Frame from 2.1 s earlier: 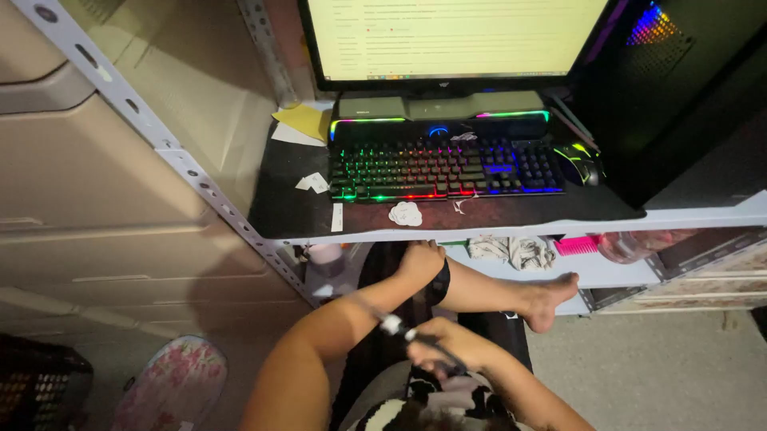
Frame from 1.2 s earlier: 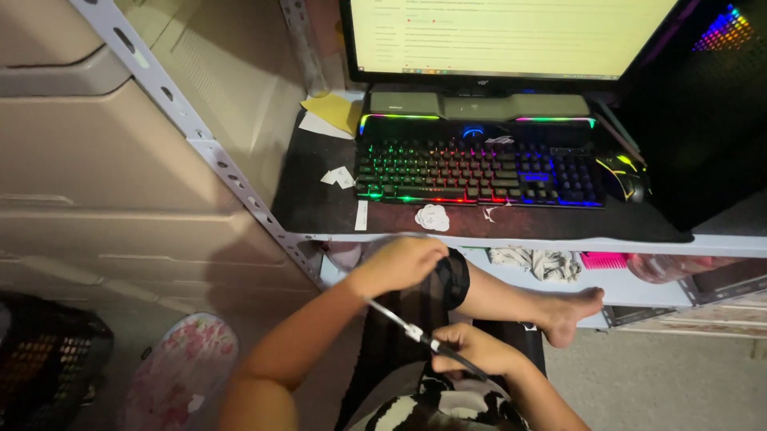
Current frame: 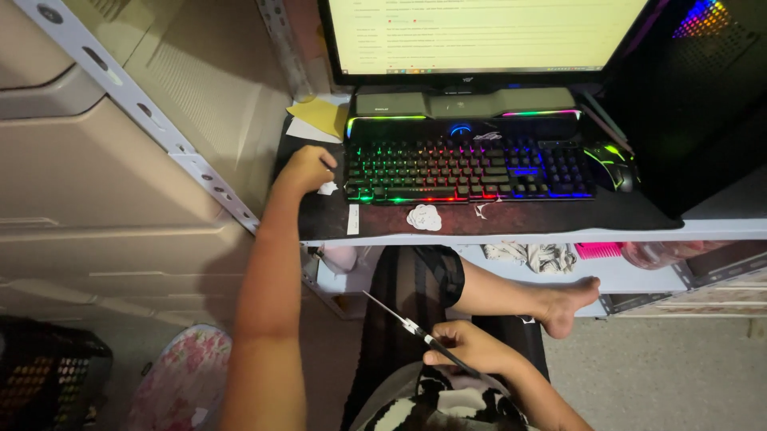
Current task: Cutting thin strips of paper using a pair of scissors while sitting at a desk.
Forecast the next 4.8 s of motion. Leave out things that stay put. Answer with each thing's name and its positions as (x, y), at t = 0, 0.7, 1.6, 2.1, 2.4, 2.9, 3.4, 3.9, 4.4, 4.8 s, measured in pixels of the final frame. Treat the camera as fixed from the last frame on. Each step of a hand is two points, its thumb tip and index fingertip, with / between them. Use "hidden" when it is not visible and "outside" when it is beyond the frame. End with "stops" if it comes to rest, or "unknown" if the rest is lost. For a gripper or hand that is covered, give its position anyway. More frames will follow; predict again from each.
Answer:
black-handled scissors: (421, 333) (450, 300) (470, 308) (470, 309) (466, 309) (463, 309) (458, 303) (468, 300) (473, 306) (475, 305)
small white paper cutout: (327, 188) (398, 228) (451, 257) (451, 258) (447, 266) (439, 267) (432, 255) (427, 246) (465, 272) (469, 272)
left hand: (324, 175)/(336, 170) (394, 221)/(400, 217) (442, 264)/(452, 247) (436, 267)/(452, 247) (430, 268)/(444, 250) (422, 270)/(437, 256) (323, 214)/(321, 192) (419, 241)/(416, 230) (456, 268)/(455, 253) (460, 269)/(455, 253)
right hand: (422, 359)/(444, 357) (453, 330)/(442, 328) (475, 350)/(469, 337) (472, 345)/(479, 339) (463, 345)/(480, 339) (460, 342)/(478, 340) (456, 335)/(490, 333) (462, 335)/(473, 320) (485, 357)/(448, 317) (487, 352)/(453, 319)

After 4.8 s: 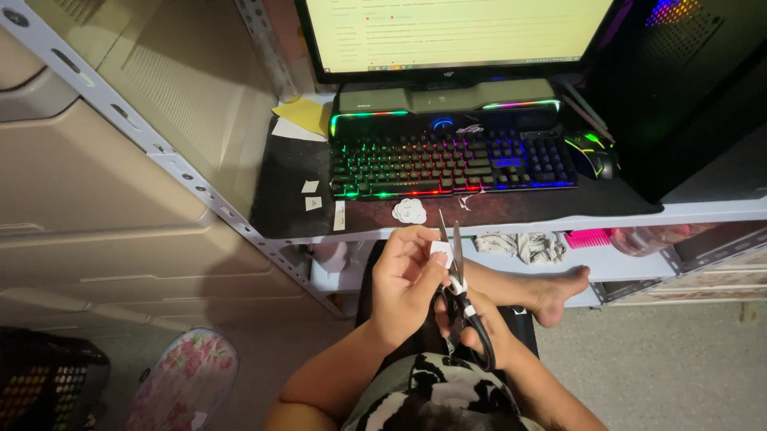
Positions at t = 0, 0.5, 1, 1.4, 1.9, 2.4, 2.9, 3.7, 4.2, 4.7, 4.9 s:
left hand: (441, 255)/(436, 240) (442, 256)/(436, 240) (442, 255)/(436, 241) (445, 256)/(438, 239) (446, 256)/(440, 239) (447, 256)/(440, 239) (444, 254)/(437, 240) (439, 251)/(429, 235) (438, 252)/(425, 236) (434, 250)/(422, 234) (433, 248)/(421, 231)
right hand: (470, 335)/(439, 307) (470, 335)/(436, 303) (470, 333)/(439, 305) (472, 333)/(449, 316) (477, 337)/(454, 320) (477, 336)/(455, 322) (476, 337)/(459, 326) (478, 339)/(457, 324) (477, 342)/(458, 329) stops

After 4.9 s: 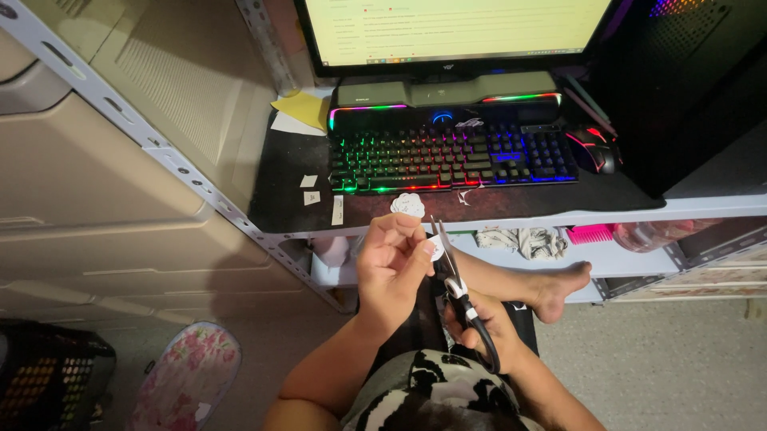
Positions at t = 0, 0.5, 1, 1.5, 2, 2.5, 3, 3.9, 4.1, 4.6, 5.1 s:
small white paper cutout: (435, 247) (432, 248) (429, 247) (427, 245) (424, 238) stops
left hand: (428, 244)/(416, 226) (424, 242)/(412, 223) (421, 239)/(413, 222) (422, 235)/(410, 217) (428, 246)/(409, 219) (424, 247)/(405, 219) (423, 246)/(405, 221) (421, 246)/(403, 217) (421, 244)/(401, 216) (417, 243)/(398, 216) (414, 240)/(395, 215)
right hand: (470, 338)/(453, 329) (470, 337)/(455, 330) (468, 338)/(451, 333) (466, 338)/(455, 336) (467, 336)/(454, 332) (466, 337)/(455, 333) (467, 337)/(458, 338) (470, 340)/(456, 337) (469, 342)/(458, 337) (468, 342)/(461, 340) (469, 343)/(463, 342)

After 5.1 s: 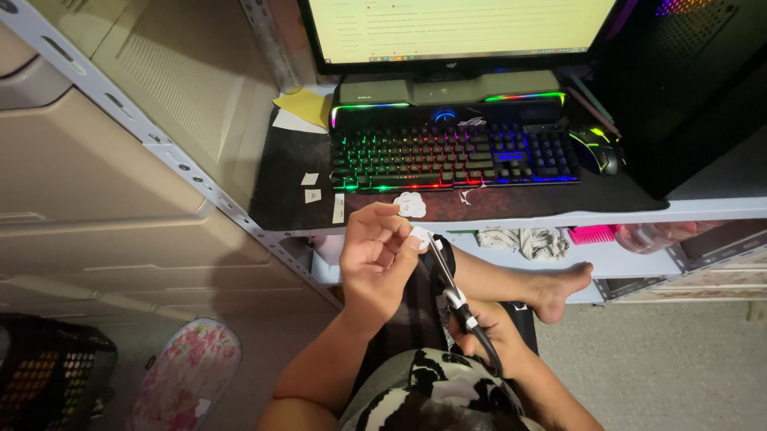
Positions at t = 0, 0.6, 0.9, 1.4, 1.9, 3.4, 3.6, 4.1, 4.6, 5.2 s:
left hand: (415, 240)/(396, 214) (417, 241)/(396, 213) (418, 241)/(399, 214) (416, 240)/(393, 210) (419, 242)/(395, 209) (428, 250)/(404, 212) stops
right hand: (469, 343)/(463, 342) (470, 345)/(463, 342) (470, 347)/(461, 340) (470, 347)/(464, 340) (454, 340)/(464, 342) (472, 349)/(460, 343) stops

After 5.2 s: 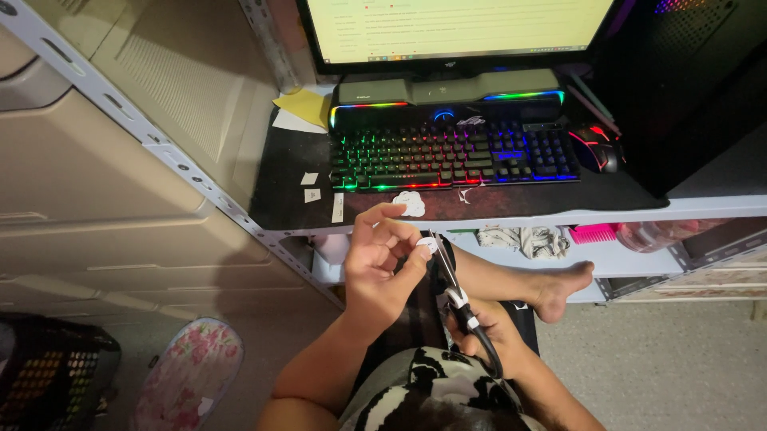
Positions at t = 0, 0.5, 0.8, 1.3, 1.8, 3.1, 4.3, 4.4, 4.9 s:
black-handled scissors: (458, 299) (459, 299) (460, 299) (460, 298) (457, 298) (442, 292) (424, 316) stops
small white paper cutout: (427, 245) (431, 248) (431, 249) (430, 249) (427, 249) (398, 200) (405, 203) stops
small white printed paper square: (312, 194) (312, 194) (312, 194) (312, 194) (312, 194) (312, 194) (308, 195) (309, 195) (315, 174)
left hand: (425, 248)/(402, 213) (428, 251)/(408, 213) (428, 251)/(407, 213) (426, 249)/(405, 213) (423, 249)/(402, 213) (393, 200)/(387, 184) (311, 202)/(294, 193) (312, 202)/(294, 192) (310, 189)/(313, 182)
right hand: (473, 345)/(457, 338) (475, 345)/(456, 334) (474, 344)/(462, 338) (475, 345)/(458, 338) (472, 343)/(459, 338) (438, 322)/(462, 326) (422, 349)/(435, 339) stops

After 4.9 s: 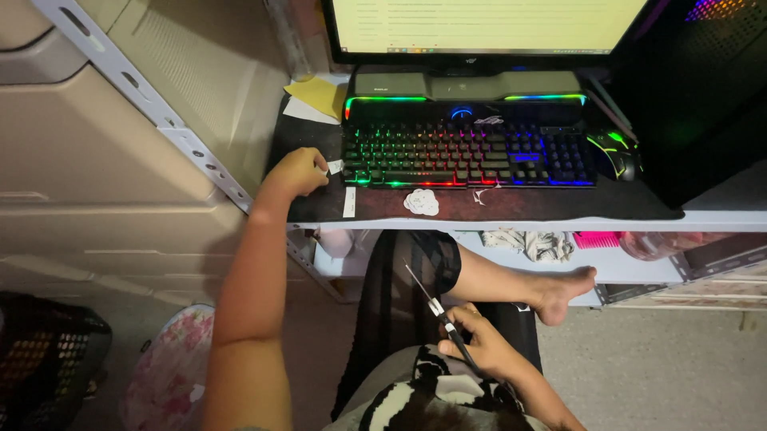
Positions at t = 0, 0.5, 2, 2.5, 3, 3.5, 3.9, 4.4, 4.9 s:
black-handled scissors: (440, 314) (440, 314) (520, 266) (492, 283) (490, 293) stops
small white printed paper square: (334, 166) hidden (478, 281) (498, 252) (526, 263) (530, 265) (528, 264) (524, 260) (523, 260)
left hand: (323, 181)/(325, 174) (334, 170)/(328, 172) (476, 284)/(473, 274) (467, 244)/(459, 241) (481, 254)/(468, 258) (479, 257)/(466, 264) (477, 257)/(464, 263) stops
right hand: (438, 344)/(449, 339) (439, 344)/(452, 341) (449, 284)/(464, 274) (478, 331)/(455, 292) (498, 348)/(458, 317) (505, 350)/(465, 327) (507, 348)/(463, 332) stops

